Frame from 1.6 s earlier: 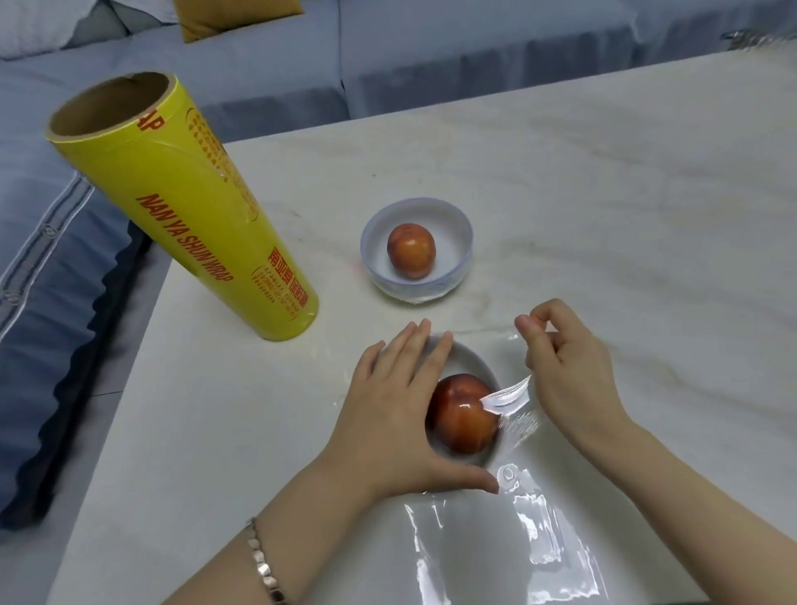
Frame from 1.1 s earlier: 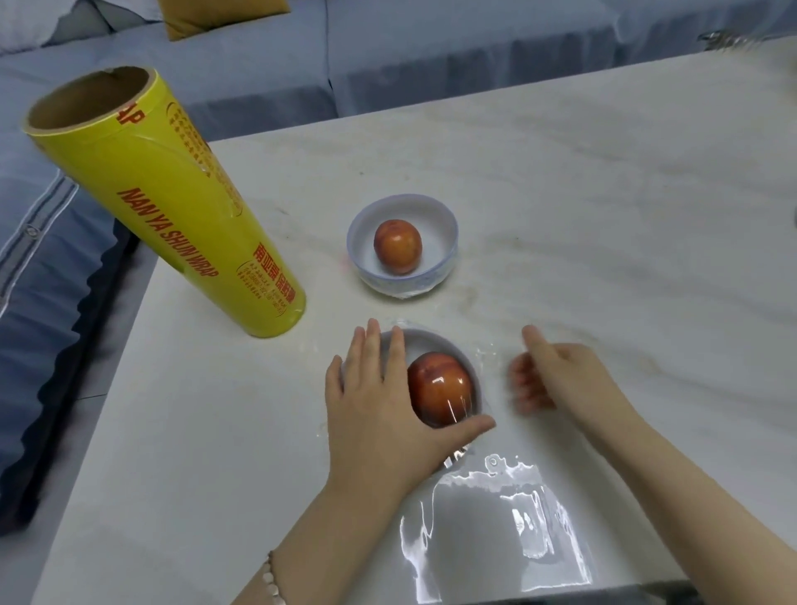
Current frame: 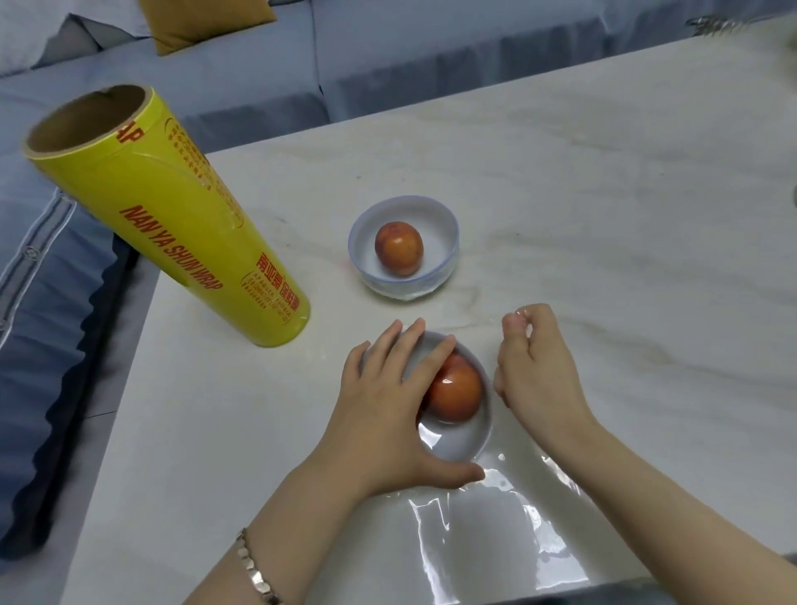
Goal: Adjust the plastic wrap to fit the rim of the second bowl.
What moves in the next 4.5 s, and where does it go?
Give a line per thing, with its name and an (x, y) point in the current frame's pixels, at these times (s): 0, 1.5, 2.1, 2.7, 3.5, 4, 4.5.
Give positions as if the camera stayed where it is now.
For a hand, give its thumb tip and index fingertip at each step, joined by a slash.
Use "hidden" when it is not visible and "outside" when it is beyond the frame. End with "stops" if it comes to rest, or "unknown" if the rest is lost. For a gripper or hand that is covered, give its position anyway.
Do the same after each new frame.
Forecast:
pale blue bowl holding two fruits: (427, 399) (428, 386) (425, 376) (417, 373) (425, 373) (408, 382) (410, 382)
clear plastic wrap sheet: (448, 394) (445, 386) (441, 375) (437, 379) (439, 373) (423, 381) (426, 381)
dark red nectarine: (452, 388) (439, 362) (418, 351) (412, 341) (410, 343) (381, 370) (383, 353)
left hand: (484, 473)/(457, 327) (462, 455)/(453, 313) (487, 408)/(410, 306) (452, 459)/(448, 304) (473, 436)/(434, 299) (449, 448)/(391, 299) (447, 460)/(427, 308)
right hand: (509, 306)/(504, 326) (520, 318)/(510, 331) (507, 317)/(491, 353) (498, 321)/(496, 339) (503, 325)/(502, 340) (474, 356)/(470, 395) (493, 315)/(484, 329)

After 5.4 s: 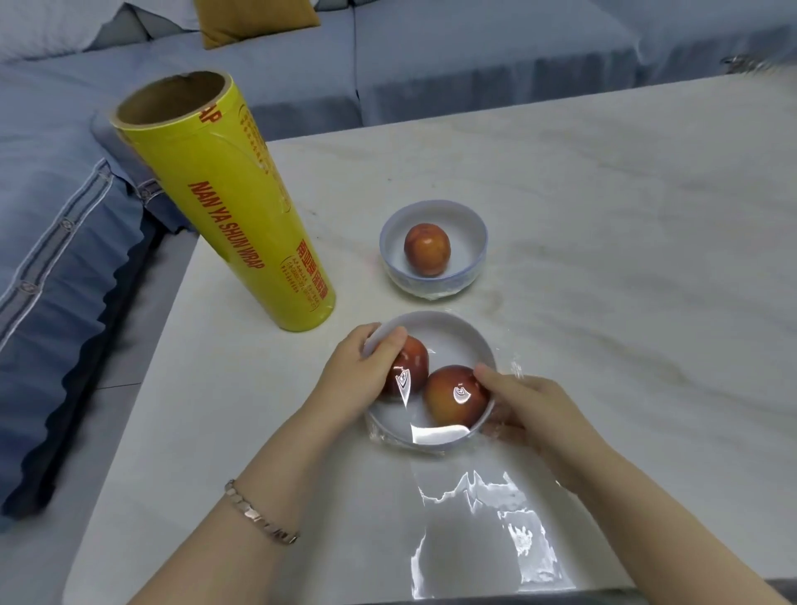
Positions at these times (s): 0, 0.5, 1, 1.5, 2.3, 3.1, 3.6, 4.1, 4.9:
pale blue bowl holding two fruits: (430, 380) (421, 438) (420, 440) (419, 442) (423, 452) (424, 444) (417, 455) (412, 456) (409, 454)
clear plastic wrap sheet: (437, 382) (428, 425) (426, 428) (428, 423) (430, 443) (430, 437) (425, 444) (423, 445) (416, 443)
dark red nectarine: (402, 367) (387, 450) (385, 459) (384, 461) (382, 473) (391, 463) (394, 480) (394, 485) (391, 485)
red-yellow nectarine: (456, 395) (452, 427) (449, 429) (448, 438) (450, 458) (450, 421) (438, 426) (430, 425) (427, 432)
left hand: (406, 327)/(397, 324) (426, 381)/(411, 366) (438, 379)/(422, 363) (436, 403)/(423, 373) (425, 413)/(439, 376) (429, 361)/(415, 356) (426, 377)/(424, 378) (414, 383)/(428, 373) (410, 393)/(434, 365)
right hand: (469, 366)/(468, 403) (457, 423)/(450, 374) (423, 339)/(432, 357) (434, 309)/(434, 324) (417, 363)/(433, 389) (469, 379)/(462, 413) (458, 371)/(462, 391) (446, 366)/(447, 392) (412, 356)/(416, 369)

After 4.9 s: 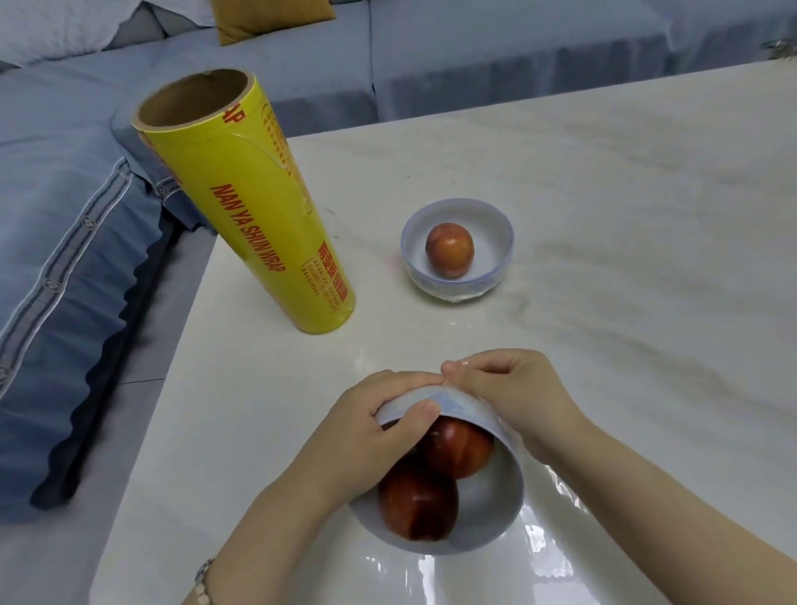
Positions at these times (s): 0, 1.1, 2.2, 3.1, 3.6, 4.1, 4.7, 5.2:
pale blue bowl holding two fruits: (437, 469) (434, 471) (460, 476) (457, 481) (455, 479) (448, 471) (449, 463) (454, 466)
clear plastic wrap sheet: (445, 457) (439, 462) (465, 465) (463, 468) (459, 472) (453, 465) (456, 456) (464, 452)
dark red nectarine: (418, 501) (416, 501) (460, 508) (458, 514) (458, 513) (457, 502) (477, 482) (481, 485)
red-yellow nectarine: (456, 445) (449, 440) (459, 434) (457, 445) (455, 446) (441, 428) (430, 418) (435, 423)
left hand: (440, 406)/(464, 376) (425, 393)/(436, 378) (456, 387)/(468, 395) (455, 404)/(472, 393) (453, 406)/(471, 391) (420, 377)/(440, 384) (441, 360)/(446, 376) (441, 361)/(456, 377)
right hand: (438, 363)/(441, 377) (459, 376)/(467, 439) (452, 377)/(458, 388) (505, 408)/(504, 401) (468, 404)/(446, 412) (512, 388)/(470, 417) (481, 379)/(483, 393) (494, 364)/(503, 391)

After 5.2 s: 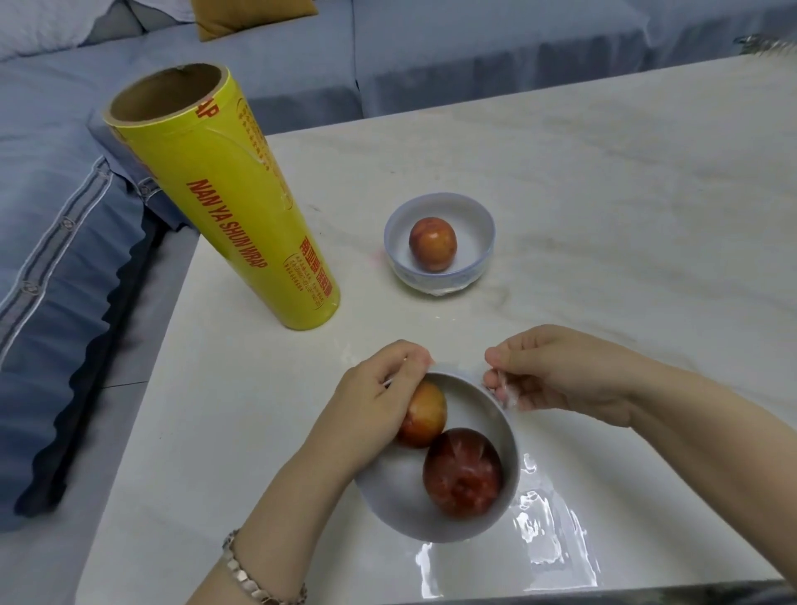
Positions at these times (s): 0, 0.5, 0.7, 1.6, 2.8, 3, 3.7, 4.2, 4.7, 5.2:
pale blue bowl holding two fruits: (437, 454) (444, 458) (442, 459) (442, 490) (451, 444) (452, 448) (450, 446) (449, 443) (449, 449) (477, 438)
clear plastic wrap sheet: (447, 440) (452, 443) (450, 444) (447, 483) (462, 429) (464, 431) (461, 428) (456, 432) (452, 444) (478, 433)
dark red nectarine: (463, 472) (466, 477) (466, 476) (470, 511) (483, 448) (483, 451) (482, 449) (483, 446) (481, 453) (505, 420)
red-yellow nectarine: (418, 413) (423, 422) (421, 420) (422, 441) (417, 424) (417, 429) (416, 422) (417, 422) (416, 427) (430, 431)
left hand: (423, 352)/(438, 368) (432, 360)/(441, 374) (432, 359)/(441, 371) (429, 358)/(440, 402) (439, 357)/(457, 365) (433, 364)/(462, 362) (431, 357)/(468, 358) (434, 356)/(455, 359) (432, 362)/(453, 364) (402, 344)/(439, 348)
right hand: (475, 354)/(484, 379) (449, 368)/(477, 387) (451, 339)/(468, 356) (477, 361)/(455, 377) (490, 315)/(494, 337) (494, 319)/(506, 342) (495, 313)/(470, 339) (453, 352)/(472, 356) (501, 333)/(491, 337) (508, 350)/(524, 406)

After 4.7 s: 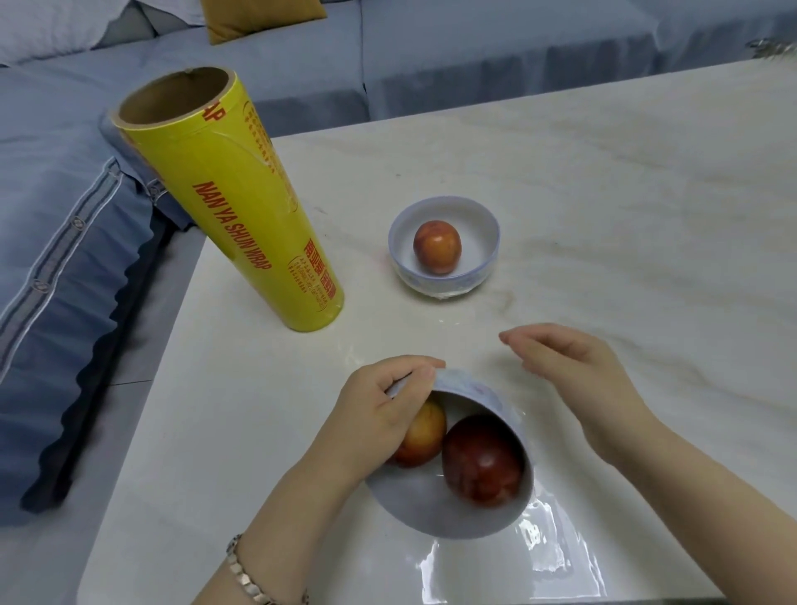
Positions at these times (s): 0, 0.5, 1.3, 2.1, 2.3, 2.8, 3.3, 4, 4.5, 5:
pale blue bowl holding two fruits: (450, 454) (478, 444) (463, 456) (466, 457) (470, 459) (468, 462) (465, 461) (455, 443) (432, 453) (452, 462)
clear plastic wrap sheet: (453, 449) (479, 439) (471, 445) (478, 440) (478, 445) (474, 454) (470, 454) (458, 436) (437, 446) (467, 435)
dark red nectarine: (482, 459) (507, 427) (492, 439) (496, 444) (500, 443) (495, 448) (493, 445) (469, 402) (437, 413) (458, 429)
red-yellow nectarine: (417, 432) (431, 436) (422, 455) (426, 454) (428, 457) (424, 460) (424, 459) (422, 460) (415, 477) (425, 486)
left hand: (434, 366)/(455, 369) (404, 347)/(441, 352) (456, 365)/(477, 363) (463, 369)/(486, 370) (466, 372)/(487, 373) (458, 378)/(494, 376) (453, 377)/(481, 378) (403, 353)/(432, 361) (427, 351)/(434, 381) (436, 372)/(450, 376)
right hand: (504, 338)/(494, 342) (511, 356)/(527, 412) (480, 372)/(481, 387) (505, 372)/(505, 374) (487, 339)/(486, 362) (458, 371)/(478, 393) (508, 363)/(493, 361) (507, 390)/(494, 418) (448, 358)/(448, 378) (495, 307)/(500, 324)

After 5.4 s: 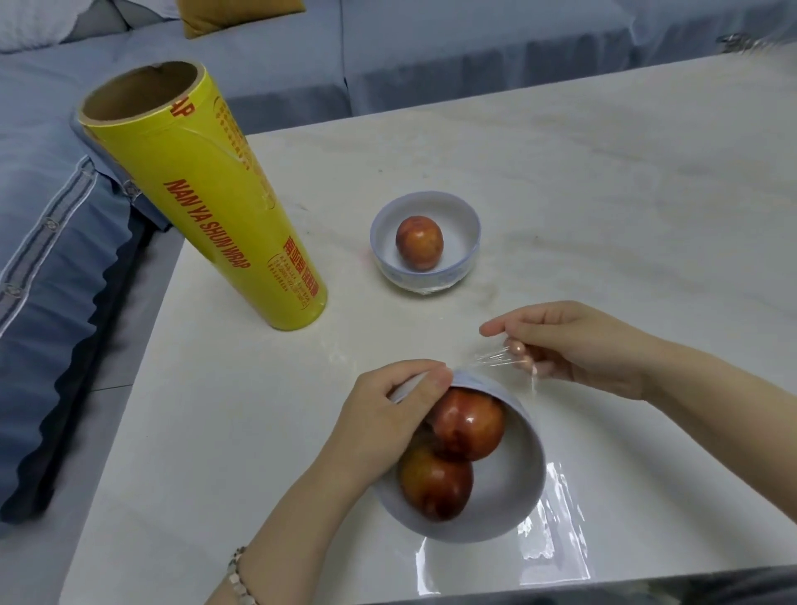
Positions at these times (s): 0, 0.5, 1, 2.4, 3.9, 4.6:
pale blue bowl holding two fruits: (460, 457) (461, 460) (459, 459) (451, 456) (423, 449) (427, 450)
clear plastic wrap sheet: (470, 437) (470, 445) (464, 447) (454, 450) (430, 441) (438, 438)
dark red nectarine: (466, 422) (469, 431) (464, 433) (451, 423) (398, 422) (405, 422)
left hand: (446, 368)/(460, 370) (453, 384)/(469, 376) (451, 387)/(461, 377) (426, 378)/(441, 373) (405, 359)/(427, 363) (423, 361)/(442, 364)
right hand: (496, 328)/(476, 336) (501, 374)/(508, 372) (481, 358)/(505, 388) (520, 348)/(462, 348) (449, 380)/(457, 393) (433, 352)/(465, 382)

